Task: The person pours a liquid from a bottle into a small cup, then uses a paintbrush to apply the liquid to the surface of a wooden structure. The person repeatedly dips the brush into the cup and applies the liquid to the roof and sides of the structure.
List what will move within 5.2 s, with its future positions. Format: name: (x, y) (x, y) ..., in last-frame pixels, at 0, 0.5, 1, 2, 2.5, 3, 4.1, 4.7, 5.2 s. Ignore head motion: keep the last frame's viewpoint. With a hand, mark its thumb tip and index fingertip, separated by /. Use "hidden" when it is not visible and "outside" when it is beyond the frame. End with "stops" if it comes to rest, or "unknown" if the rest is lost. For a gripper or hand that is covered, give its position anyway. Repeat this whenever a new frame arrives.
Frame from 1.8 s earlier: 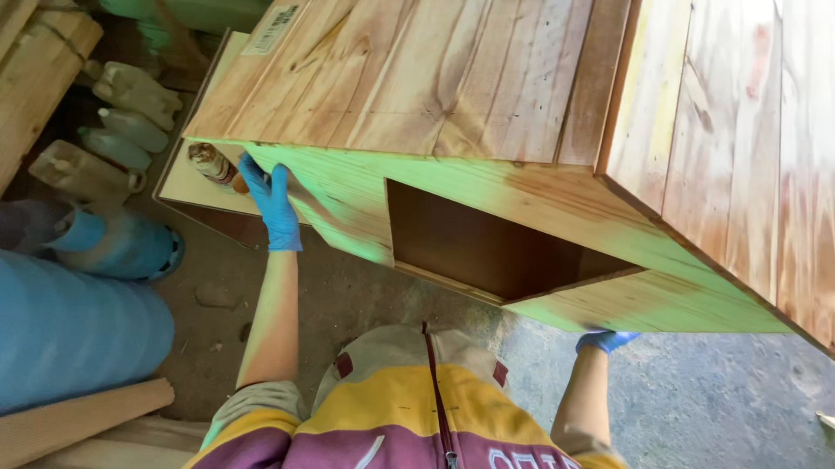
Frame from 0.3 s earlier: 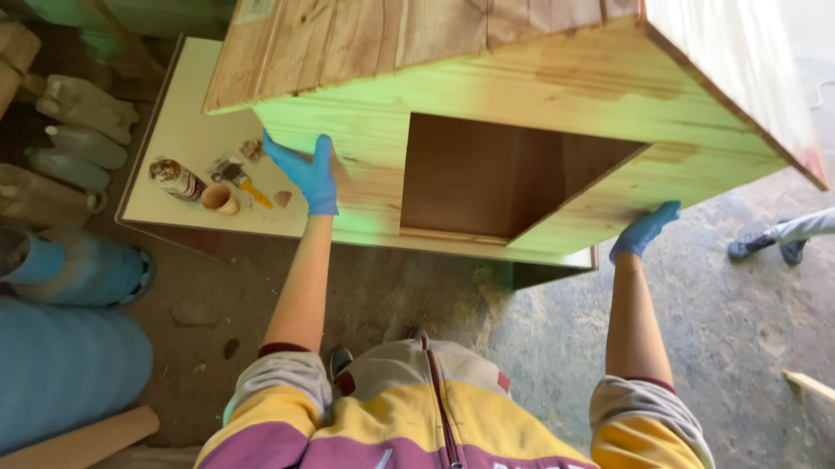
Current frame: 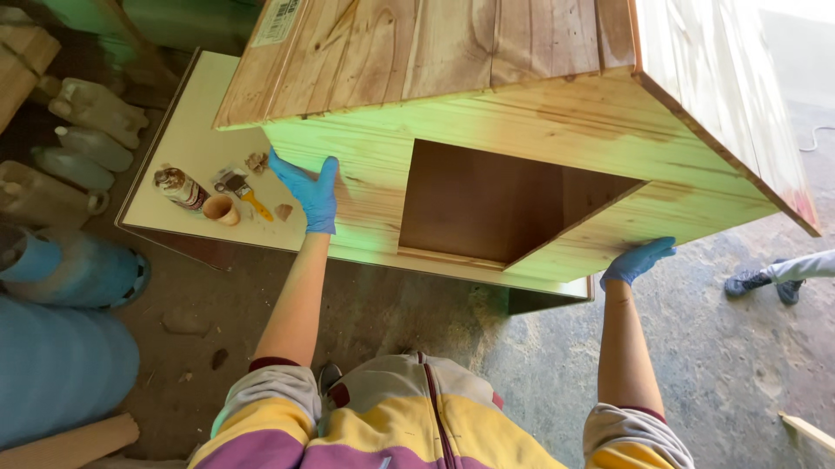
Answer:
wooden doghouse: (522, 117) (506, 122) (345, 115) stops
stained bottle with white label: (183, 190) (183, 190) (183, 190) (183, 190) (183, 190) (158, 181) (153, 207) (147, 203) (150, 201)
left hand: (343, 150)/(279, 136) (333, 190)/(281, 170) (297, 280)/(286, 271) (209, 230)/(172, 223) (208, 199)/(158, 188) (201, 211)/(183, 193) (201, 238)/(197, 208) (191, 231)/(193, 205) (191, 227)/(197, 205)
right hand: (669, 228)/(673, 237) (639, 232)/(650, 241) (377, 289)/(379, 283) (285, 248)/(292, 242) (246, 234)/(258, 220) (249, 235)/(249, 203) stops

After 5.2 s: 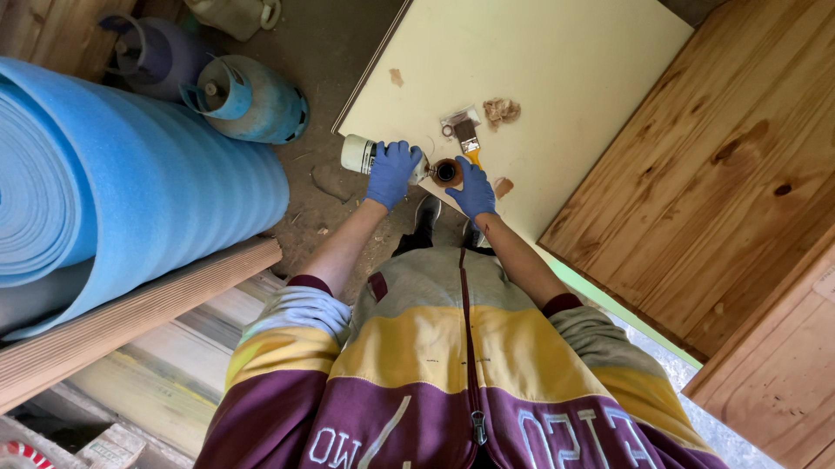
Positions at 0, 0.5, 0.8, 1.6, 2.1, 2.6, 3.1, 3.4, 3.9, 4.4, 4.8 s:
stained bottle with white label: (382, 159) (383, 159) (385, 159) (385, 160) (387, 159) (385, 160) (386, 161) (388, 160) (403, 143) (415, 131) (422, 132)
small paper cup: (446, 172) (446, 172) (447, 172) (449, 172) (448, 172) (448, 172) (449, 173) (450, 171) (462, 177) stops
yellow-handled paintbrush: (468, 143) (468, 143) (468, 143) (468, 143) (468, 143) (468, 143) (468, 143) (468, 143) (468, 143) (484, 156) (486, 160)
left hand: (396, 169)/(413, 151) (395, 168)/(414, 150) (398, 172)/(416, 150) (400, 177)/(417, 151) (399, 174)/(419, 151) (397, 175)/(417, 151) (398, 174)/(419, 151) (402, 179)/(419, 151) (409, 164)/(411, 128) (428, 147)/(404, 110) (434, 192)/(398, 160)
right hand: (444, 190)/(458, 153) (444, 189)/(457, 153) (444, 190)/(457, 154) (445, 190)/(459, 155) (444, 189)/(458, 155) (444, 189)/(458, 154) (444, 188)/(458, 154) (445, 188)/(458, 153) (463, 195)/(479, 160) (488, 190)/(488, 185) (489, 185)/(496, 179)

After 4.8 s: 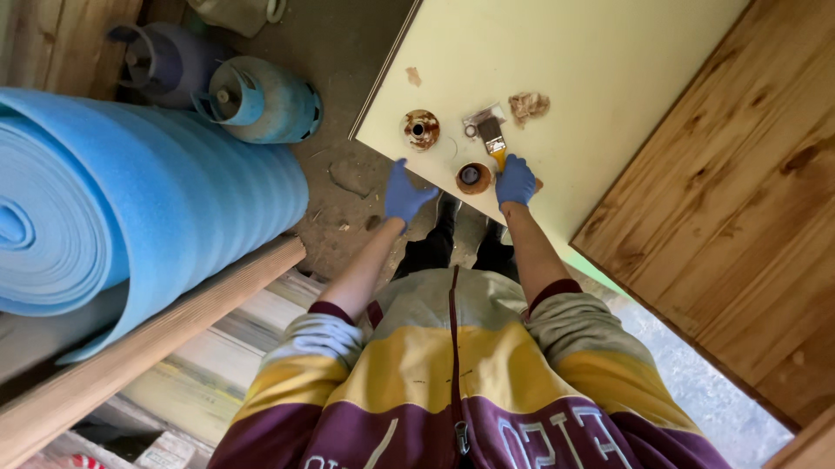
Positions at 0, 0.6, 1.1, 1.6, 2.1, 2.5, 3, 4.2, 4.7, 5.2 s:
small paper cup: (474, 179) (483, 171) (492, 188) (536, 279) (600, 403) (623, 459) outside outside outside outside
yellow-handled paintbrush: (496, 146) (514, 153) (568, 176) (624, 306) (671, 433) outside outside outside outside outside
left hand: (441, 186)/(403, 154) (493, 200)/(487, 141) (498, 198)/(497, 157) (527, 251)/(536, 222) (581, 335)/(581, 303) (600, 369)/(585, 352) (623, 434)/(638, 397) outside outside outside
right hand: (499, 172)/(506, 166) (517, 172)/(525, 169) (565, 205)/(564, 187) (624, 289)/(613, 286) (665, 396)/(650, 382) (692, 427)/(673, 410) outside outside/(702, 468) outside outside

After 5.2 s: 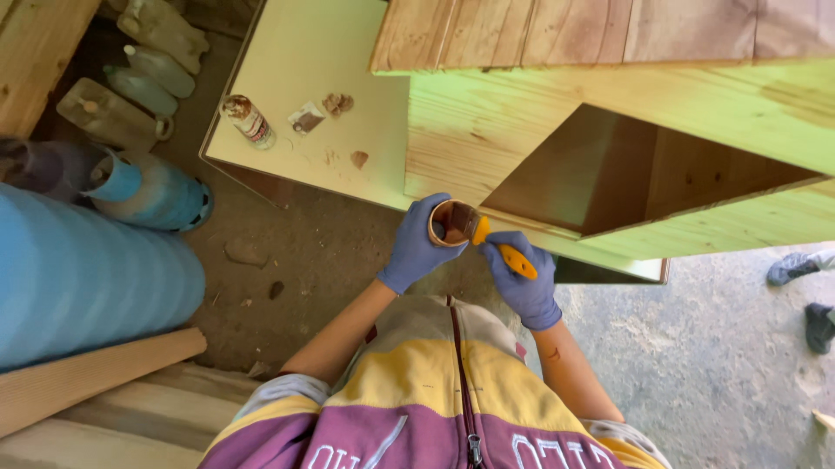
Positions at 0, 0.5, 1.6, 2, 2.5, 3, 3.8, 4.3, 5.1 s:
small paper cup: (450, 224) (426, 209) (388, 192) (387, 180) (370, 176) (380, 177) (378, 184) (362, 183) (372, 185)
yellow-handled paintbrush: (489, 237) (467, 226) (445, 210) (435, 171) (421, 155) (464, 167) (466, 169) (403, 156) (458, 157)
left hand: (467, 236)/(447, 225) (445, 229)/(428, 185) (410, 211)/(394, 167) (407, 201)/(389, 157) (392, 198)/(367, 148) (396, 201)/(379, 165) (399, 210)/(378, 164) (387, 207)/(361, 160) (394, 209)/(369, 158)
right hand: (489, 247)/(490, 240) (471, 240)/(475, 238) (448, 231)/(454, 227) (434, 191)/(441, 196) (411, 176)/(419, 180) (444, 182)/(460, 195) (450, 183)/(464, 196) (392, 176)/(400, 180) (431, 173)/(451, 193)

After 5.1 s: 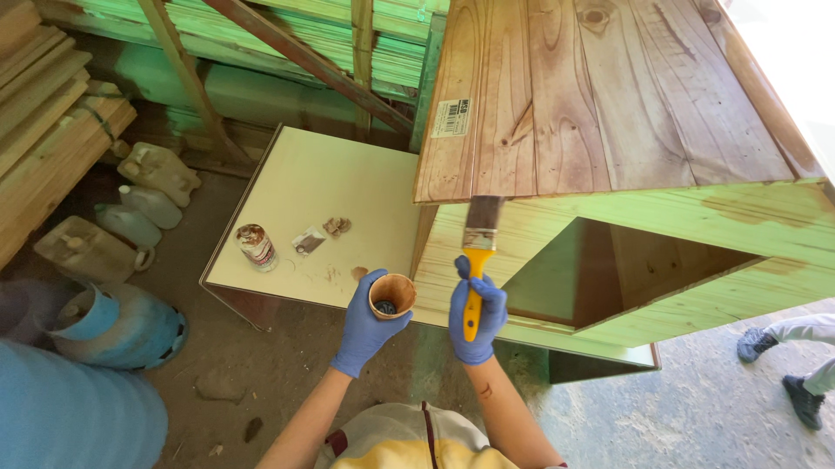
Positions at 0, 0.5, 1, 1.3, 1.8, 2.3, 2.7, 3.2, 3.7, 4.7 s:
small paper cup: (391, 296) (386, 302) (403, 301) (408, 303) (415, 304) (432, 300) (435, 298) (453, 294) (467, 299) (503, 304)
yellow-handled paintbrush: (476, 264) (461, 267) (610, 269) (529, 263) (494, 266) (605, 262) (512, 269) (604, 263) (622, 263) (678, 258)
left hand: (413, 317)/(388, 271) (411, 322)/(383, 279) (425, 322)/(399, 277) (430, 323)/(405, 281) (436, 323)/(411, 282) (454, 320)/(428, 275) (457, 314)/(430, 272) (473, 314)/(446, 269) (488, 320)/(462, 274) (518, 323)/(494, 280)
right hand: (452, 280)/(474, 296) (440, 291)/(456, 295) (582, 281)/(603, 301) (511, 282)/(517, 291) (477, 284)/(486, 289) (589, 279)/(600, 294) (505, 288)/(521, 294) (586, 275)/(604, 288) (603, 277)/(618, 294) (658, 274)/(681, 294)

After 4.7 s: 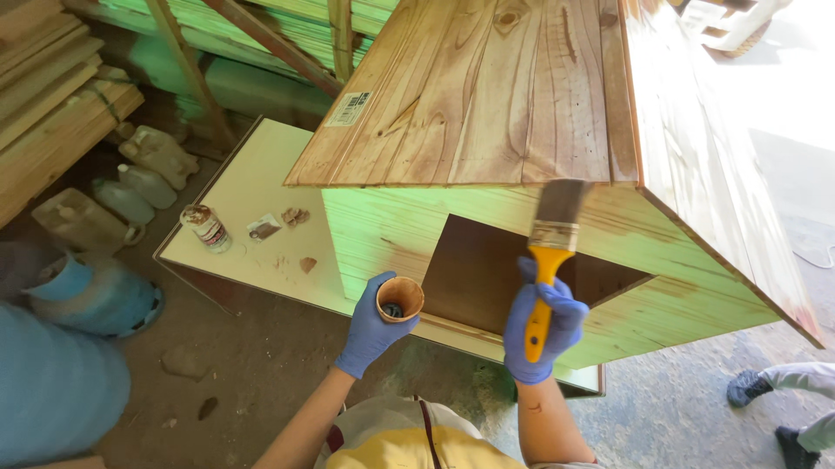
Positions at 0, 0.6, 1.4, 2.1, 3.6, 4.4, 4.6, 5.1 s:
small paper cup: (399, 300) (394, 311) (387, 300) (391, 302) (428, 293) (421, 289) (424, 294) (424, 297)
yellow-handled paintbrush: (548, 264) (595, 267) (528, 270) (642, 286) (556, 271) (551, 273) (543, 266) (546, 264)
left hand: (414, 321)/(392, 275) (414, 337)/(382, 286) (406, 323)/(386, 275) (407, 322)/(391, 280) (448, 316)/(421, 270) (443, 314)/(421, 262) (442, 317)/(428, 268) (441, 320)/(426, 274)
right hand: (532, 280)/(542, 301) (573, 276)/(600, 301) (508, 280)/(522, 299) (637, 311)/(684, 331) (530, 288)/(552, 302) (524, 287)/(545, 300) (532, 291)/(548, 302) (534, 286)/(549, 301)

